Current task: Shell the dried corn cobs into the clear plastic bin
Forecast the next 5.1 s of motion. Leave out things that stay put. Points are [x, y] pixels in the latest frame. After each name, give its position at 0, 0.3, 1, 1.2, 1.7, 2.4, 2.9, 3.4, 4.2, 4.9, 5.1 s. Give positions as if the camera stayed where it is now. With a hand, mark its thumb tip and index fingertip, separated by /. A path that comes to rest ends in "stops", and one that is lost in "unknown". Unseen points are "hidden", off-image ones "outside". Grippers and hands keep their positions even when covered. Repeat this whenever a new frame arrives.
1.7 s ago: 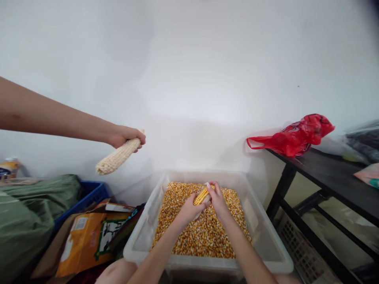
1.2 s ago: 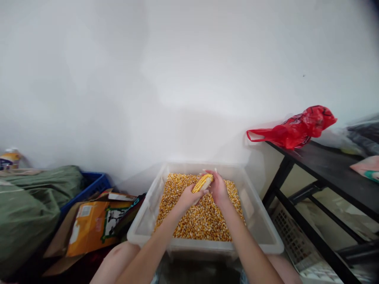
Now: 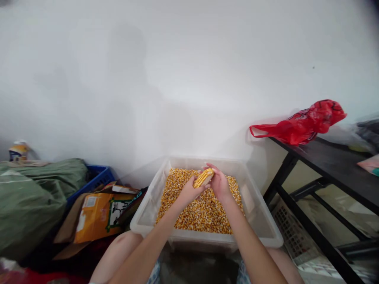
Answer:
left hand: [208, 186]/[202, 182] [209, 187]/[203, 182] [209, 186]/[203, 180] [209, 187]/[204, 179] [208, 186]/[206, 182] [206, 188]/[203, 183] [208, 195]/[207, 186] [208, 193]/[206, 184] stops
right hand: [214, 169]/[208, 165] [212, 168]/[208, 167] [208, 170]/[209, 167] [206, 173]/[209, 166] [207, 175]/[207, 167] [206, 178]/[209, 166] [204, 175]/[207, 170] [204, 172]/[207, 170] [205, 173]/[208, 169] stops

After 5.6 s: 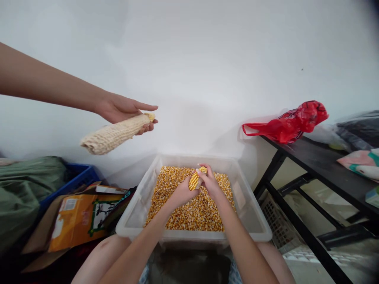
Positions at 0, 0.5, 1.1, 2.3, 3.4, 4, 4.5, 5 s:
partly shelled yellow corn cob: [196, 179] [196, 179] [196, 179] [195, 181] [182, 172] [177, 180] [176, 182] [177, 185]
right hand: [199, 171]/[200, 167] [199, 171]/[200, 167] [199, 173]/[200, 165] [194, 180]/[199, 164] [181, 179]/[181, 172] [180, 183]/[175, 178] [179, 182]/[176, 180] [187, 180]/[181, 182]

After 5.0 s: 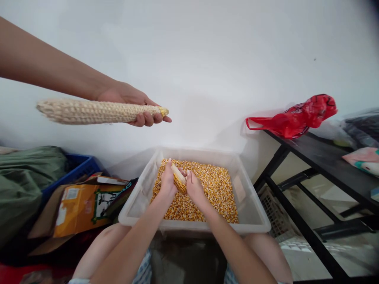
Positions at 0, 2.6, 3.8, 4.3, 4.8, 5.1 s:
partly shelled yellow corn cob: [178, 177] [173, 175] [170, 172] [177, 177] [181, 181] [185, 181]
green-handled screwdriver: hidden [174, 191] [174, 191] [186, 180] [199, 168] [207, 160]
left hand: [171, 161]/[176, 166] [163, 164]/[169, 166] [158, 158]/[165, 161] [174, 158]/[180, 162] [181, 162]/[188, 165] [184, 160]/[190, 167]
right hand: [188, 173]/[182, 174] [181, 182]/[175, 173] [181, 186]/[177, 171] unknown

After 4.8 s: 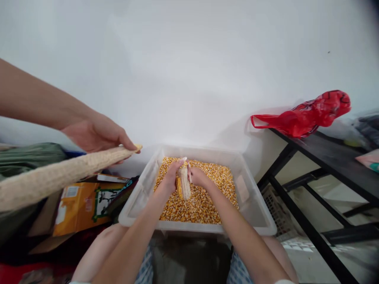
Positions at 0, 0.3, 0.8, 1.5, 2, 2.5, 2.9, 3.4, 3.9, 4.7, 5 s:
green-handled screwdriver: [203, 168] [212, 160] [207, 163] [205, 166] [207, 166] [208, 166] [203, 166] [200, 171] [202, 168] [205, 165] [203, 165]
left hand: [184, 162]/[191, 165] [186, 160]/[193, 166] [187, 160]/[191, 170] [186, 160]/[190, 169] [197, 169]/[198, 175] [189, 161]/[190, 171] [189, 162]/[189, 170] [195, 165]/[194, 174] stops
right hand: [188, 170]/[190, 174] [216, 156]/[211, 159] [211, 161]/[207, 162] [208, 164]/[206, 165] [212, 160]/[210, 166] [213, 161]/[209, 166] [212, 162]/[206, 166] [204, 164]/[202, 169] [206, 163]/[203, 167] [211, 160]/[207, 164] [208, 160]/[204, 165]

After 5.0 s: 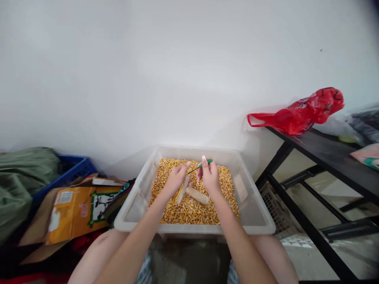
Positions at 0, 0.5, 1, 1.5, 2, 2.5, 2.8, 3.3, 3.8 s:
partly shelled yellow corn cob: [182, 188] [183, 185] [181, 182] [180, 180] [180, 182] [181, 182] [181, 182] [181, 181] hidden
green-handled screwdriver: [200, 166] [202, 166] [184, 170] [186, 172] [187, 174] stops
right hand: [205, 160]/[201, 165] [200, 164]/[202, 171] [187, 175]/[185, 174] [188, 174]/[188, 177] [186, 177]/[186, 177] [187, 177]/[186, 178] stops

